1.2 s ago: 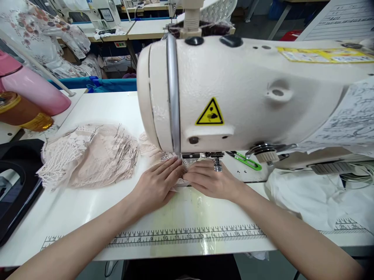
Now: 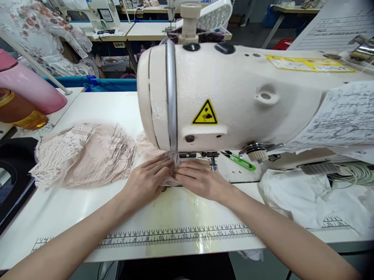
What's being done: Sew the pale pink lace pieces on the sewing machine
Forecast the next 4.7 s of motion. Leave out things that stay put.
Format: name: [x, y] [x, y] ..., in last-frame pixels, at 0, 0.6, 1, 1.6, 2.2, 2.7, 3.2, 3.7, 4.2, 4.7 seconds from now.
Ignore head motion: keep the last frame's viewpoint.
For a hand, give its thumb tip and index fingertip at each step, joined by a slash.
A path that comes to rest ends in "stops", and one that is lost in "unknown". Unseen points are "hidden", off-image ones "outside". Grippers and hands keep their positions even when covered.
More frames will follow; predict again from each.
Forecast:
pale pink lace piece: [167, 162] [166, 162] [167, 162] [162, 158] [161, 157] [160, 157] [159, 156] [158, 154] [158, 151] [156, 151]
left hand: [164, 175]/[175, 170] [166, 174]/[177, 165] [173, 178]/[182, 163] [174, 177]/[182, 165] [164, 177]/[177, 167] [165, 177]/[176, 164] [171, 178]/[180, 163] [174, 178]/[182, 163] [175, 175]/[181, 160] [168, 172]/[175, 168]
right hand: [180, 176]/[174, 179] [183, 171]/[178, 173] [188, 167]/[182, 167] [189, 164]/[181, 163] [183, 168]/[176, 170] [181, 171]/[175, 175] [187, 167]/[183, 171] [189, 166]/[183, 164] [191, 162]/[183, 160] [186, 167]/[181, 170]

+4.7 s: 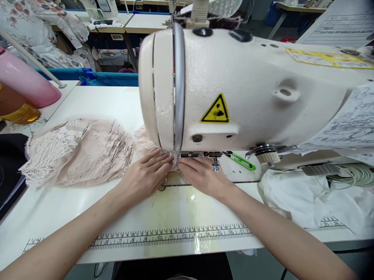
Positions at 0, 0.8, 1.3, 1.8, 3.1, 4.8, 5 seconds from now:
pale pink lace piece: [155, 149] [154, 147] [151, 149] [152, 149] [150, 147] [153, 124] [152, 132]
left hand: [167, 171]/[174, 167] [167, 171]/[176, 161] [173, 174]/[179, 161] [175, 178]/[181, 161] [170, 172]/[174, 157] [154, 126]/[162, 116] [98, 142]/[100, 119]
right hand: [186, 166]/[181, 169] [185, 167]/[177, 171] [195, 163]/[185, 166] unknown

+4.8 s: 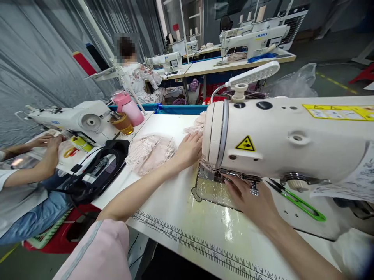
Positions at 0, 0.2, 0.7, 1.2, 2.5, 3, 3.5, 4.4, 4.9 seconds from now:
pale pink lace piece: [151, 153] [154, 157] [144, 144] [217, 214] [208, 203] [205, 193] [204, 191] [201, 180] [207, 185]
left hand: [201, 146]/[208, 139] [164, 151]/[168, 137] [140, 128]/[142, 133] [222, 227]/[231, 214] [217, 187]/[220, 180] [213, 185]/[221, 177] [212, 184]/[220, 177] [185, 194]/[192, 192] [208, 183]/[204, 189]
right hand: [228, 185]/[222, 170] [230, 185]/[223, 171] [230, 183]/[221, 171] [232, 182]/[223, 174] [225, 186]/[222, 187] [225, 186]/[220, 182] [224, 186]/[220, 181] [223, 195]/[216, 192] [222, 193]/[217, 191]

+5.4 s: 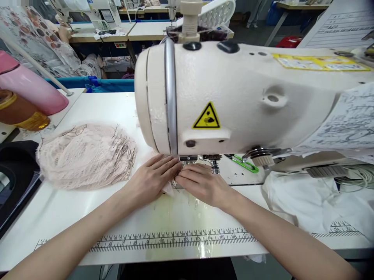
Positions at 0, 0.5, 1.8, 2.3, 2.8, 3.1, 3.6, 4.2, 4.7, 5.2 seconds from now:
pale pink lace piece: [165, 173] [166, 171] [166, 168] [164, 167] [163, 165] [162, 164] [161, 161] [161, 159] [160, 159] [164, 165]
left hand: [168, 178]/[183, 165] [164, 178]/[181, 163] [174, 176]/[182, 162] [167, 175]/[180, 165] [171, 174]/[177, 162] [174, 174]/[177, 161] [176, 173]/[179, 161] [171, 173]/[180, 167] [167, 173]/[174, 169] [168, 179]/[163, 184]

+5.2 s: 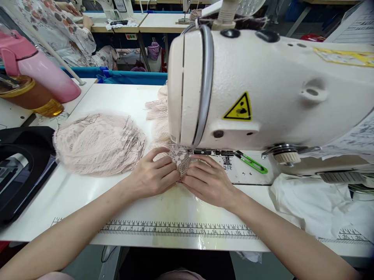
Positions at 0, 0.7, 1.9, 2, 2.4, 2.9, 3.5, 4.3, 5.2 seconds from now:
pale pink lace piece: [174, 159] [174, 164] [175, 164] [174, 164] [174, 162] [168, 155] [163, 149] [162, 146] [161, 143]
left hand: [178, 172]/[172, 177] [177, 178]/[190, 158] [180, 175]/[189, 158] [181, 176]/[189, 158] [180, 175]/[191, 157] [180, 170]/[188, 165] [178, 163]/[182, 162] [182, 166]/[191, 157] [184, 166]/[186, 154]
right hand: [186, 177]/[184, 182] [187, 177]/[183, 181] [196, 170]/[190, 178] [197, 169]/[193, 178] [197, 167]/[194, 169] [195, 168]/[187, 173] [194, 165]/[186, 168] [197, 162]/[191, 154] [189, 167]/[186, 156]

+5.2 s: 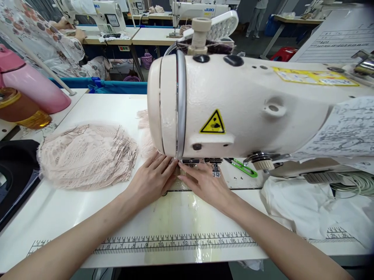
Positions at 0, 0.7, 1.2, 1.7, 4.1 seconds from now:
pale pink lace piece: [88, 156] [88, 156] [93, 158] hidden [171, 197]
left hand: [176, 174]/[178, 162] [178, 176]/[178, 160] [98, 147]/[99, 150] unknown
right hand: [181, 175]/[179, 164] [190, 163]/[188, 161] stops

